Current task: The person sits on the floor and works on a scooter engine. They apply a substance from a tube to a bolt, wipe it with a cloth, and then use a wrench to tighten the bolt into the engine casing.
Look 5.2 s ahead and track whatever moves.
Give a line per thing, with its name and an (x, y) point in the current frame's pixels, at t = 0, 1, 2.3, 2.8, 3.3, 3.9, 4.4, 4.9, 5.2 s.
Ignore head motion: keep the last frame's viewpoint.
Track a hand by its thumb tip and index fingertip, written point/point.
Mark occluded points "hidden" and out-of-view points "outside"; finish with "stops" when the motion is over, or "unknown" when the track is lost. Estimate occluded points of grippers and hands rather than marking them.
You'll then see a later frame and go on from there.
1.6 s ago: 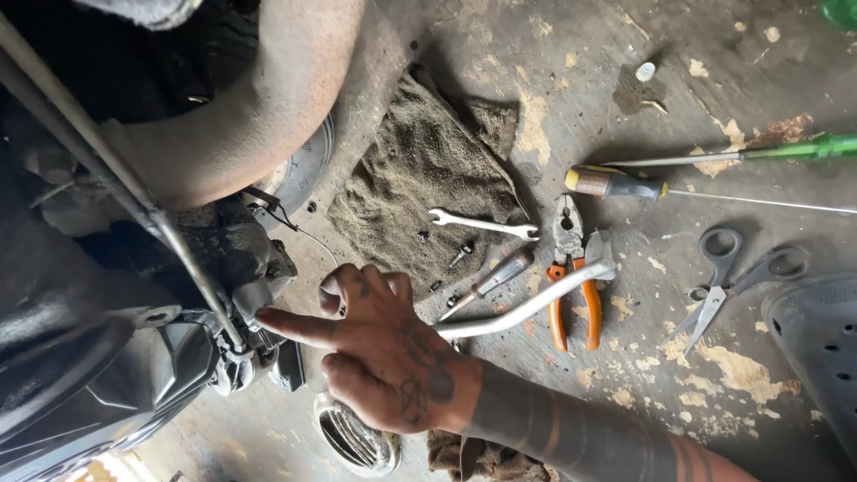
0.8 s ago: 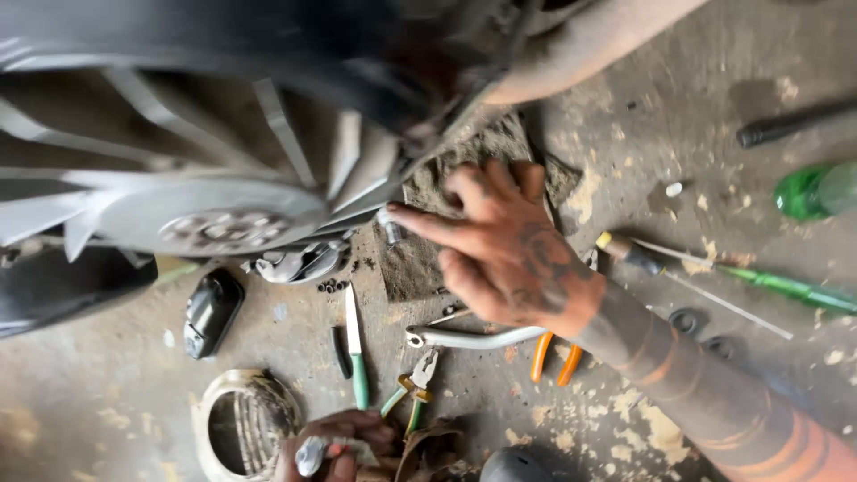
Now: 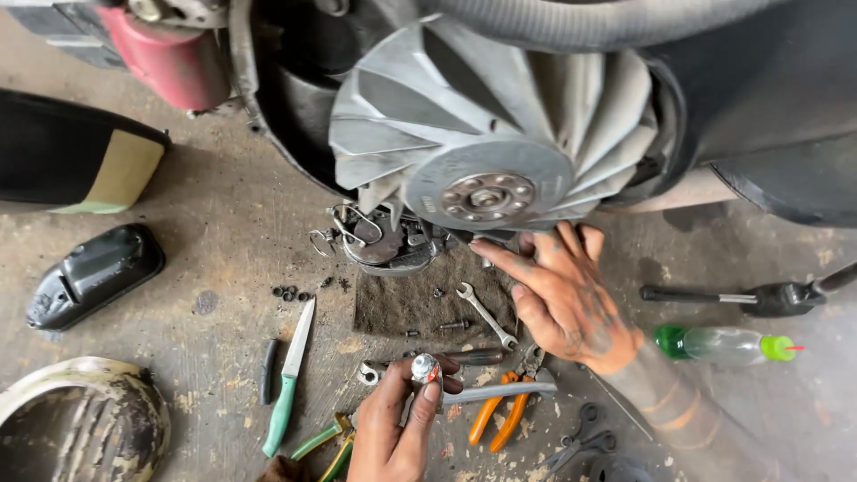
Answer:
small sealant tube: (424, 374) (417, 368) (309, 371) (342, 395) (251, 430) (250, 455) (290, 458) (279, 468) (288, 472)
left hand: (434, 389)/(446, 374) (422, 381)/(438, 365) (323, 389)/(321, 366) (351, 411)/(348, 385) (265, 440)/(250, 425) (264, 472)/(249, 448) outside/(289, 448) outside/(279, 451) outside/(288, 457)
right hand: (514, 289)/(476, 243) (538, 303)/(500, 245) (533, 340)/(505, 317) (535, 338)/(521, 301) (605, 323)/(597, 295) (589, 342)/(577, 311) (637, 384)/(625, 336) (663, 393)/(658, 344) (516, 389)/(509, 357)

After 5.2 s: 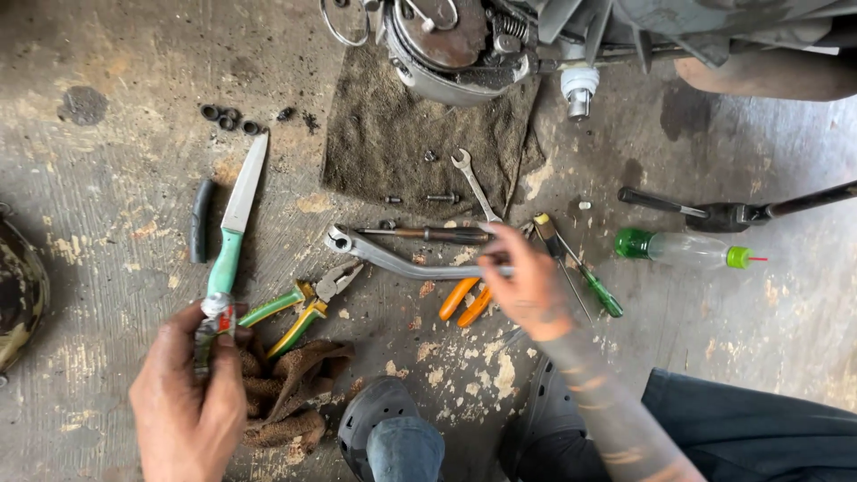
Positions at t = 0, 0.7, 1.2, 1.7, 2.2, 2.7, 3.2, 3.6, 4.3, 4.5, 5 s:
small sealant tube: (214, 328) (139, 342) (161, 338) (379, 325) (446, 290) (476, 293) (517, 304) (514, 311) (564, 209) (589, 200) (591, 207)
small white tube cap: (585, 205) (585, 205) (585, 205) (585, 205) (602, 176) (575, 218) (604, 305) (584, 318) hidden hidden hidden
brown cloth: (291, 392) (291, 392) (291, 392) (291, 392) (291, 392) (291, 392) (291, 392) (291, 392) (291, 392) (253, 391) (268, 412)
left hand: (225, 346)/(213, 311) (176, 346)/(145, 326) (192, 339)/(168, 328) (402, 333)/(393, 314) (467, 303)/(457, 285) (501, 297)/(489, 287) (519, 322)/(521, 305) (516, 325)/(511, 319) (395, 330)/(372, 298) (340, 374)/(325, 342) (305, 421)/(324, 405)
right hand: (485, 256)/(488, 222) (542, 257)/(551, 223) (580, 306)/(589, 263) (581, 268)/(592, 231) (582, 190)/(593, 163) (554, 230)/(557, 186) (554, 307)/(549, 247) (540, 317)/(530, 256) (602, 216)/(612, 181) (620, 203)/(634, 179) (434, 350)/(413, 305)

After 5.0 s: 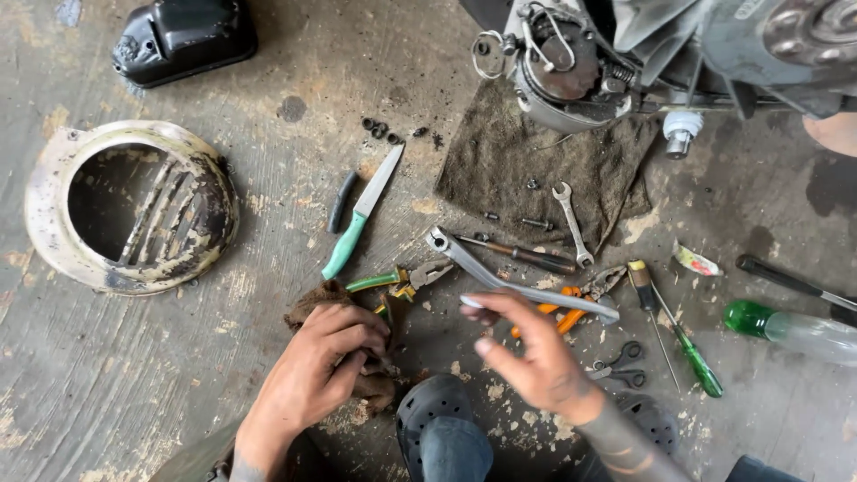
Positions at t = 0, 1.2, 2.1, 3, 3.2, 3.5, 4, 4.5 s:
brown cloth: (335, 335) (277, 323) (295, 328) (327, 340) (322, 334) (335, 327) (323, 309) (338, 324)
left hand: (359, 363)/(376, 356) (320, 317)/(339, 308) (394, 362)/(362, 357) (385, 371)/(403, 377) (370, 339)/(411, 341) (356, 317)/(399, 325) (396, 336)/(402, 328) (372, 335)/(398, 341)
right hand: (481, 345)/(471, 296) (347, 361)/(332, 307) (436, 349)/(397, 335) (473, 306)/(408, 375) (470, 307)/(399, 351) (499, 262)/(409, 306) (450, 303)/(404, 333) (440, 348)/(385, 359)

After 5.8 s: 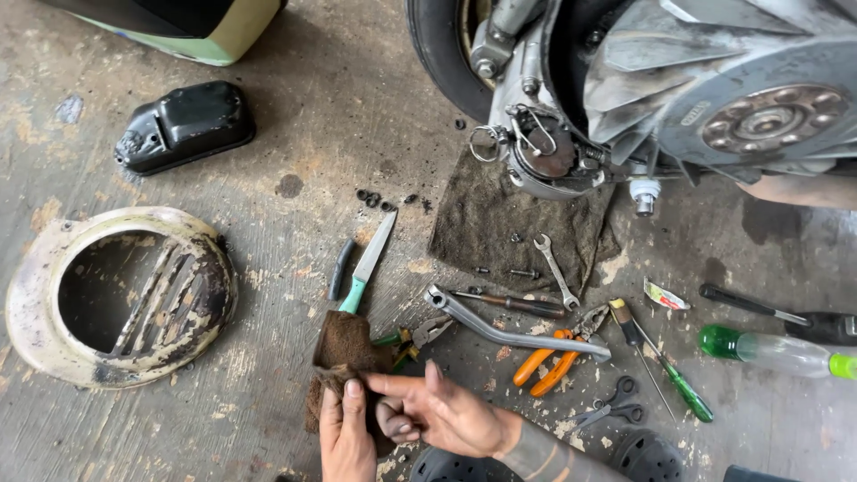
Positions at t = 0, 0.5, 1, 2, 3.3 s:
brown cloth: (344, 364) (349, 365) (352, 374) (354, 360) (330, 384)
left hand: (350, 389)/(364, 365) (328, 393)/(343, 371) (309, 385)/(343, 352) (324, 370)/(359, 350) (278, 394)/(331, 369)
right hand: (429, 371)/(352, 382) (410, 355)/(351, 395) (383, 436)/(332, 400) (441, 354)/(365, 366) (374, 386)/(339, 424)

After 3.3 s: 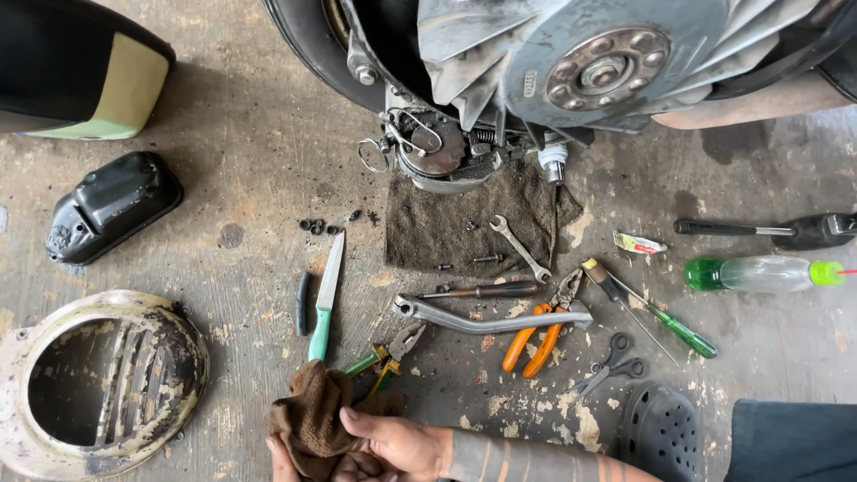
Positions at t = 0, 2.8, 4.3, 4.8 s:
brown cloth: (319, 415) (244, 387) (275, 408) (275, 408)
left hand: (266, 438)/(318, 400) (335, 375)/(308, 353) unknown
right hand: (348, 414)/(320, 459) (664, 304)/(660, 299) (522, 333)/(520, 326) (544, 308)/(538, 301)

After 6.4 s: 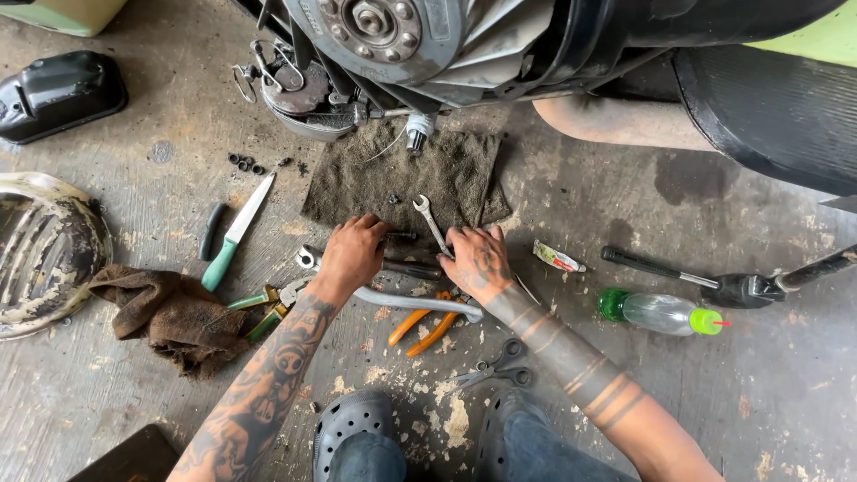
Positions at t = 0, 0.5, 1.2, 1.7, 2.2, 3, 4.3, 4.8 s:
brown cloth: (174, 315) (174, 315) (174, 315) (174, 315) (174, 315) (163, 326) (203, 328) (293, 335)
short dark bolt: (394, 198) (394, 198) (394, 198) (394, 198) (394, 198) (418, 206) (364, 297) (360, 343)
small silver open-ended wrench: (434, 228) (443, 225) (452, 216) (441, 215) stops
left hand: (382, 247)/(385, 231) (381, 228)/(378, 216) (380, 223)/(376, 203) (376, 208)/(371, 192) (211, 336)/(200, 326) (173, 378)/(167, 378) (155, 324)/(196, 308) (330, 354)/(349, 321)
right hand: (442, 255)/(449, 246) (454, 244)/(461, 239) (474, 230)/(475, 219) (495, 242)/(496, 228) (418, 222)/(415, 214) (409, 217)/(409, 208) (370, 310)/(366, 295) (365, 357)/(360, 337)

